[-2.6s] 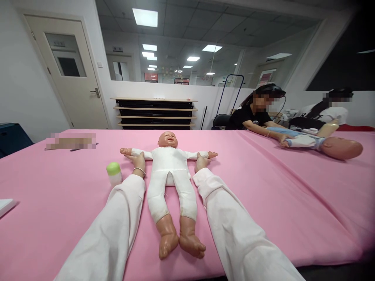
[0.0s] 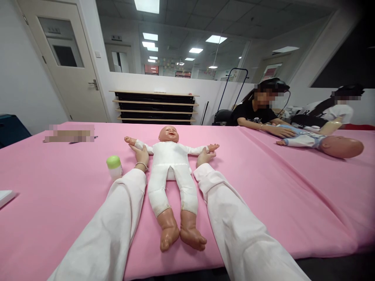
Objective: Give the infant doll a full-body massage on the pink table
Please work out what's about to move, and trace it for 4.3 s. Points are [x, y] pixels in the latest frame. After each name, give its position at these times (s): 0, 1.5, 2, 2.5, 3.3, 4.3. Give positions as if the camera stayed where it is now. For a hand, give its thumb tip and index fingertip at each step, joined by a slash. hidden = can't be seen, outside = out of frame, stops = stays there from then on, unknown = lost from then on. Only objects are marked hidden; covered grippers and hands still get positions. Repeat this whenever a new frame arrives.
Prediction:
left hand: [144, 145]/[128, 143] [149, 147]/[136, 137] [137, 144]/[126, 145] [141, 144]/[125, 140] [153, 149]/[159, 138] [141, 145]/[126, 143]
right hand: [199, 144]/[205, 138] [192, 146]/[198, 137] [207, 149]/[212, 147] [198, 144]/[207, 138] [177, 146]/[171, 143] [206, 149]/[210, 147]

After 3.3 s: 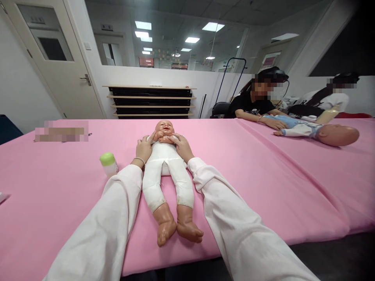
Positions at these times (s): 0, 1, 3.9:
left hand: [149, 144]/[154, 132] [136, 140]/[120, 139] [149, 143]/[152, 132]
right hand: [174, 140]/[167, 137] [203, 143]/[207, 140] [175, 136]/[172, 137]

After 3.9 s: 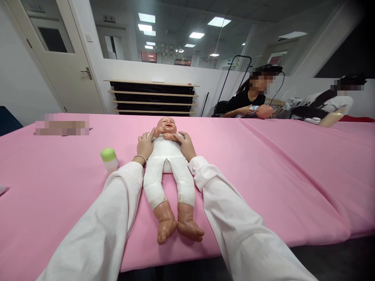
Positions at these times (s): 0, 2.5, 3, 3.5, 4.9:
right hand: [177, 134]/[174, 134] [188, 245]/[188, 226] [187, 242]/[186, 228] [187, 243]/[185, 230] [193, 152]/[195, 140]

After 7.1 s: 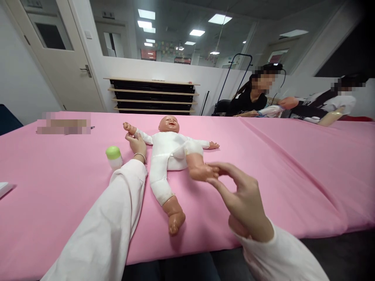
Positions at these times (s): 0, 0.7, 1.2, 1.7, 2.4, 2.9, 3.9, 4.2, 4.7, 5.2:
left hand: [137, 133]/[130, 131] [157, 137]/[159, 130] [143, 133]/[136, 126] [139, 133]/[132, 131] [141, 133]/[131, 127] [151, 135]/[149, 124] [157, 136]/[155, 129] [149, 132]/[146, 128] [135, 135]/[128, 135] [143, 134]/[135, 128]
right hand: [209, 176]/[209, 167] [192, 143]/[192, 137] [206, 215]/[208, 204] [200, 229]/[197, 218] [202, 232]/[200, 220] [204, 153]/[207, 144] [203, 215]/[205, 205] [203, 233]/[202, 224] [199, 230]/[200, 223] [207, 182]/[209, 173]

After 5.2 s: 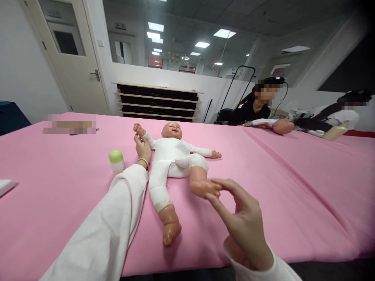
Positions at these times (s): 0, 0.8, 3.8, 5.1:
left hand: [146, 139]/[138, 132] [158, 143]/[162, 134] unknown
right hand: [208, 192]/[211, 183] [182, 155]/[184, 151] [181, 135]/[182, 127] [214, 146]/[217, 145]

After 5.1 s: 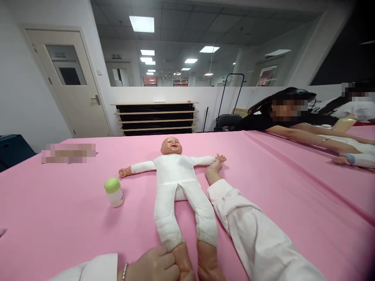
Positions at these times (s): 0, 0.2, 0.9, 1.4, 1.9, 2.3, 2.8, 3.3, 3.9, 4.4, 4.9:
left hand: [182, 266]/[181, 275] [184, 270]/[182, 276] [177, 279]/[183, 257] [154, 192]/[157, 180] [169, 255]/[176, 244] outside/[177, 275] [176, 278]/[185, 274] [161, 265]/[168, 241] [144, 190]/[146, 179] [176, 269]/[182, 255] [179, 270]/[185, 268]
right hand: [217, 158]/[220, 156] [213, 157]/[220, 156] [186, 153]/[185, 142] [175, 160]/[169, 155] [198, 153]/[204, 144] [213, 155]/[217, 155] [210, 156]/[217, 155] [179, 158]/[177, 150] [179, 161]/[177, 152] [211, 154]/[214, 150] unknown

